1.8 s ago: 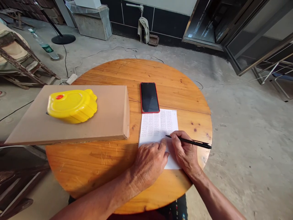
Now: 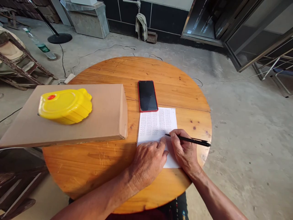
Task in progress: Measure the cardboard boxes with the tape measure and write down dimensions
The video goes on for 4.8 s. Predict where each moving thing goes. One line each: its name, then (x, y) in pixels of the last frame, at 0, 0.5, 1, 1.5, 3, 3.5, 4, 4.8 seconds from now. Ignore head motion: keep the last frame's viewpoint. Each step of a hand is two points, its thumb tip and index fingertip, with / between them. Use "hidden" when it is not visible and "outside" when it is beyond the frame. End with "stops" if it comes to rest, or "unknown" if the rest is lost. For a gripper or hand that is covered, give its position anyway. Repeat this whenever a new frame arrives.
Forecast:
black pen: (188, 140) (187, 139) (191, 139) (188, 139) (173, 147) stops
yellow tape measure: (65, 106) (65, 106) (65, 106) (65, 106) (65, 106) (65, 106) (65, 106) outside
left hand: (164, 152)/(164, 139) (164, 152)/(164, 140) (163, 151)/(165, 140) (164, 152)/(165, 140) (164, 154)/(165, 144) (141, 192)/(147, 176) outside outside
right hand: (173, 134)/(170, 138) (173, 134)/(170, 138) (175, 133)/(173, 137) (174, 133)/(171, 138) (183, 129)/(173, 120) (192, 128)/(182, 123) (81, 124)/(80, 88) outside/(89, 214)

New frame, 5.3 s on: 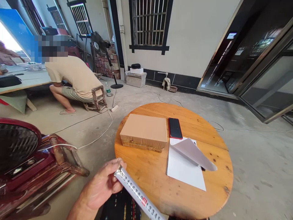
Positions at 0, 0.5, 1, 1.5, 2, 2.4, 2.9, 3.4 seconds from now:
yellow tape measure: (153, 214) (219, 179) (188, 173) (196, 170) (194, 156) (196, 155) (156, 208) (183, 193)
brown cardboard box: (144, 132) (148, 134) (143, 148) (143, 147) (143, 148) (144, 147) (146, 139) (146, 139)
left hand: (120, 163)/(115, 174) (134, 130)/(129, 121) (124, 160)/(113, 150) (118, 141)/(117, 134) (120, 141)/(121, 135) (120, 143)/(115, 133) (129, 146)/(126, 138) (128, 148)/(119, 135)

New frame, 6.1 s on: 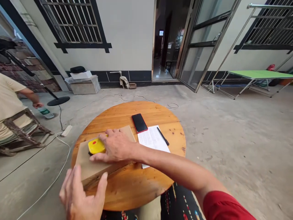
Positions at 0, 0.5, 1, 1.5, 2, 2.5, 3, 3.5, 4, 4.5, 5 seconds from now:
black pen: (163, 136) (164, 135) (177, 139) (186, 128) (174, 137) (171, 137) stops
yellow tape measure: (97, 147) (98, 136) stops
left hand: (104, 173)/(80, 164) (104, 159)/(93, 149) (160, 154)/(163, 154) (160, 152)/(161, 146) (161, 152)/(160, 145) stops
right hand: (90, 157)/(100, 138) (171, 138)/(164, 138) (179, 139)/(176, 143) (185, 128)/(182, 128) (167, 137)/(167, 137) (163, 137)/(161, 139) stops

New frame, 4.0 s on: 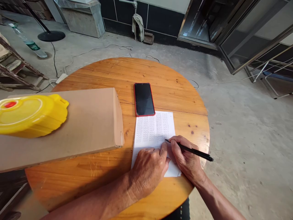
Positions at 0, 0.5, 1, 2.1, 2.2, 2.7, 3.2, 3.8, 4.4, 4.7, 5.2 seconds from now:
black pen: (190, 150) (191, 150) (192, 149) (194, 150) (195, 150) (193, 149) (192, 148) (192, 149) (194, 148) (195, 148) (198, 149)
right hand: (173, 142)/(169, 144) (174, 142)/(170, 145) (175, 142)/(171, 143) (176, 141)/(172, 144) (177, 141)/(173, 143) (176, 140)/(172, 142) (175, 141)/(171, 143) (175, 141)/(172, 143) (177, 141)/(173, 142) (177, 141)/(173, 143) (180, 140)/(176, 143)

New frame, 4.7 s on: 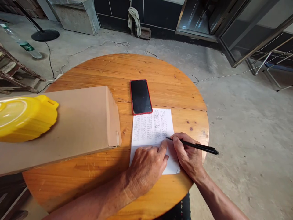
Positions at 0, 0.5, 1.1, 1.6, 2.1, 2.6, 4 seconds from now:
black pen: (193, 145) (197, 145) (194, 144) (194, 144) (194, 145) (198, 145) (171, 137)
left hand: (164, 155)/(166, 142) (163, 155)/(167, 142) (163, 155)/(166, 143) (164, 156)/(166, 143) (164, 155)/(166, 143) (164, 155)/(167, 143) (147, 196)/(149, 174)
right hand: (175, 138)/(171, 141) (178, 137)/(174, 140) (176, 137)/(172, 140) (176, 137)/(173, 140) (177, 138)/(173, 141) (182, 133)/(180, 130) (195, 141)/(185, 135)

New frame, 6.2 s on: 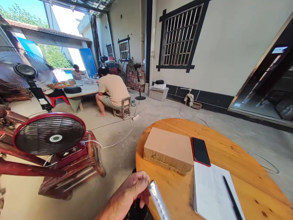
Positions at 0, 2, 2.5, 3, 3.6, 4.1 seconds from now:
yellow tape measure: (160, 205) hidden hidden hidden (223, 167) (222, 167)
brown cardboard box: (168, 150) (171, 159) (173, 159) (173, 158) (170, 157) (171, 157)
left hand: (148, 179)/(149, 187) (146, 149)/(146, 142) (150, 145)/(149, 139) (146, 146)/(144, 138) (147, 145)/(145, 137) (146, 146)/(147, 138)

